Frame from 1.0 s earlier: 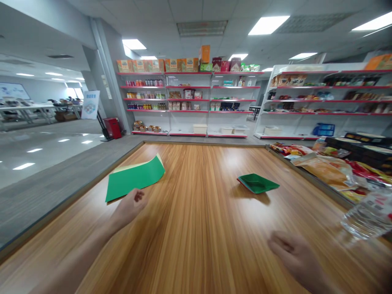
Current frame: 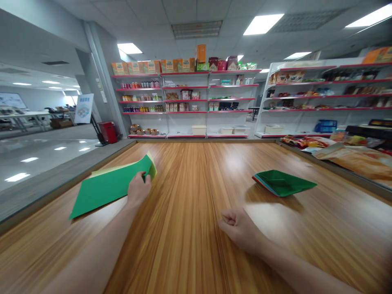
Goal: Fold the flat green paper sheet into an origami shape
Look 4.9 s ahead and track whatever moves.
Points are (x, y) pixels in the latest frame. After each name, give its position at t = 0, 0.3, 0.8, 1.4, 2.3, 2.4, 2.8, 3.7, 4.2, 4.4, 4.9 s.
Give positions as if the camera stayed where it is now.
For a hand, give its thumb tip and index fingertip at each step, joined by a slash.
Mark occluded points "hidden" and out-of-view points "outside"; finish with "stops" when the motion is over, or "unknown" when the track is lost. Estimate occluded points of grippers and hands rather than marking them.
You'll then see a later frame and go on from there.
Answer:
flat green paper sheet: (112, 185) (106, 186) (202, 184) (199, 196) (197, 199) (197, 199) (197, 200) (197, 200) (197, 199) (197, 195) (199, 194)
stack of yellow paper sheets: (111, 169) (111, 169) (111, 169) (113, 178) (119, 175) (117, 175) (124, 171) (124, 170) (122, 169) (126, 168) (126, 172)
left hand: (147, 175)/(145, 173) (132, 172)/(136, 171) (185, 201)/(192, 200) (139, 174)/(138, 179) (155, 180)/(154, 173) (152, 179)/(151, 171) (142, 175)/(144, 175) (139, 176)/(141, 176) (140, 178)/(138, 168) (136, 179)/(138, 176) (154, 178)/(157, 173)
right hand: (223, 223)/(235, 226) (221, 223)/(235, 225) (237, 187)/(230, 185) (230, 197)/(227, 188) (230, 197)/(226, 188) (230, 197)/(225, 187) (230, 197)/(225, 188) (230, 197)/(226, 188) (230, 198)/(227, 188) (230, 198)/(228, 184) (229, 200)/(222, 189)

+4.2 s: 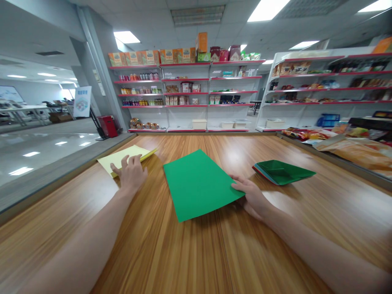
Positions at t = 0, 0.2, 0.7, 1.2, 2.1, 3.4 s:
flat green paper sheet: (199, 184) (199, 180) (200, 179) (198, 171) (205, 201) (207, 197)
left hand: (142, 168)/(140, 158) (138, 169)/(140, 166) (156, 167)/(159, 163) (179, 173)/(179, 169) (177, 173)/(177, 176) (181, 178)/(180, 171)
right hand: (231, 185)/(228, 176) (231, 185)/(229, 173) (229, 187)/(223, 177) (231, 190)/(227, 168) (231, 184)/(226, 179) unknown

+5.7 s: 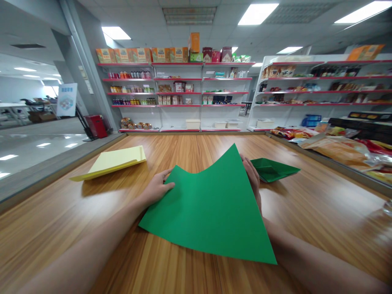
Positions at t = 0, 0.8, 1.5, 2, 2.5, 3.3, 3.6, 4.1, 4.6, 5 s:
flat green paper sheet: (203, 208) (203, 222) (204, 225) (204, 223) (204, 218) (204, 196) (205, 197) (205, 197) stops
left hand: (178, 185)/(179, 170) (191, 182)/(196, 185) (197, 201)/(201, 190) (198, 200)/(200, 189) (196, 189)/(194, 192) (191, 181)/(191, 185) (190, 180)/(189, 189) (192, 181)/(188, 190) stops
right hand: (240, 201)/(233, 171) (215, 204)/(201, 186) (211, 205)/(200, 194) (209, 206)/(201, 195) (209, 200)/(208, 179) (216, 187)/(215, 171) (215, 189)/(215, 170) (215, 188)/(215, 170) (215, 188)/(214, 173) (218, 185)/(212, 176)

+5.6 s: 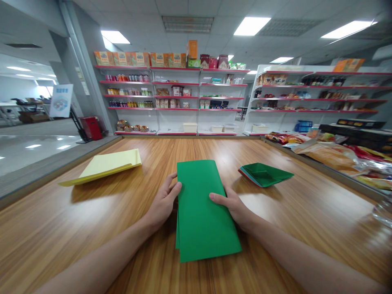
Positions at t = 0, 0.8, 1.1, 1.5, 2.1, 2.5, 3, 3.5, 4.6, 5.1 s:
flat green paper sheet: (202, 207) (203, 203) (202, 212) (200, 219) (200, 220) (201, 226) (198, 233) (205, 226) (207, 230) (208, 231)
left hand: (183, 182)/(184, 175) (187, 188)/(184, 173) (185, 185)/(186, 180) (167, 178)/(165, 177) (179, 182)/(176, 169) (184, 186)/(182, 181) (177, 191)/(181, 183) (181, 208)/(189, 195) unknown
right hand: (211, 194)/(207, 181) (214, 192)/(219, 168) (211, 198)/(216, 169) (211, 206)/(211, 172) (211, 206)/(210, 172) (209, 210)/(204, 182) (210, 237)/(193, 221) (222, 230)/(203, 218) (223, 231)/(207, 219) (223, 232)/(207, 219)

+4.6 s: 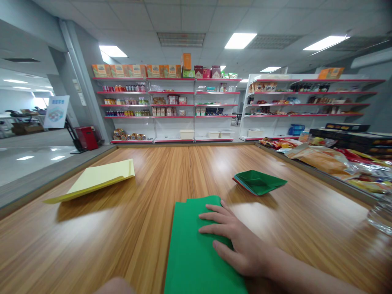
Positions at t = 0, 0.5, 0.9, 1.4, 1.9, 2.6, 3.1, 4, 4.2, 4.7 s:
flat green paper sheet: (199, 247) (200, 247) (200, 246) (202, 243) (203, 245) (202, 244) (202, 244) (210, 242) stops
right hand: (216, 246)/(199, 234) (216, 247)/(200, 234) (218, 249)/(200, 234) (220, 246)/(202, 234) (222, 254)/(201, 239) (222, 254)/(201, 240) (222, 254)/(202, 240) (228, 249)/(203, 238) (228, 248)/(201, 238) (222, 251)/(198, 233)

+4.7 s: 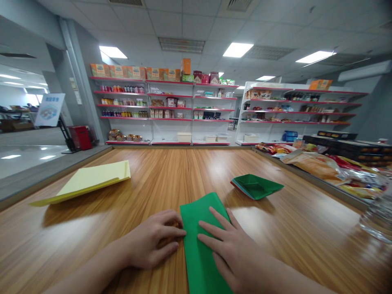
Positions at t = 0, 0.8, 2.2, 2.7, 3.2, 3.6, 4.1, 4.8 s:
flat green paper sheet: (207, 249) (208, 251) (207, 251) (207, 252) (206, 252) (207, 254) (218, 268) (217, 271)
left hand: (176, 246)/(191, 238) (176, 237)/(184, 239) (177, 240)/(183, 243) (178, 241)/(182, 244) (177, 241)/(182, 245) (181, 254)/(190, 245) (192, 286)/(205, 278) (185, 265)/(197, 267)
right hand: (221, 260)/(196, 239) (212, 263)/(195, 241) (211, 262)/(195, 241) (210, 263)/(194, 241) (211, 263)/(194, 240) (209, 264)/(194, 240) outside/(199, 259) (213, 274)/(194, 242)

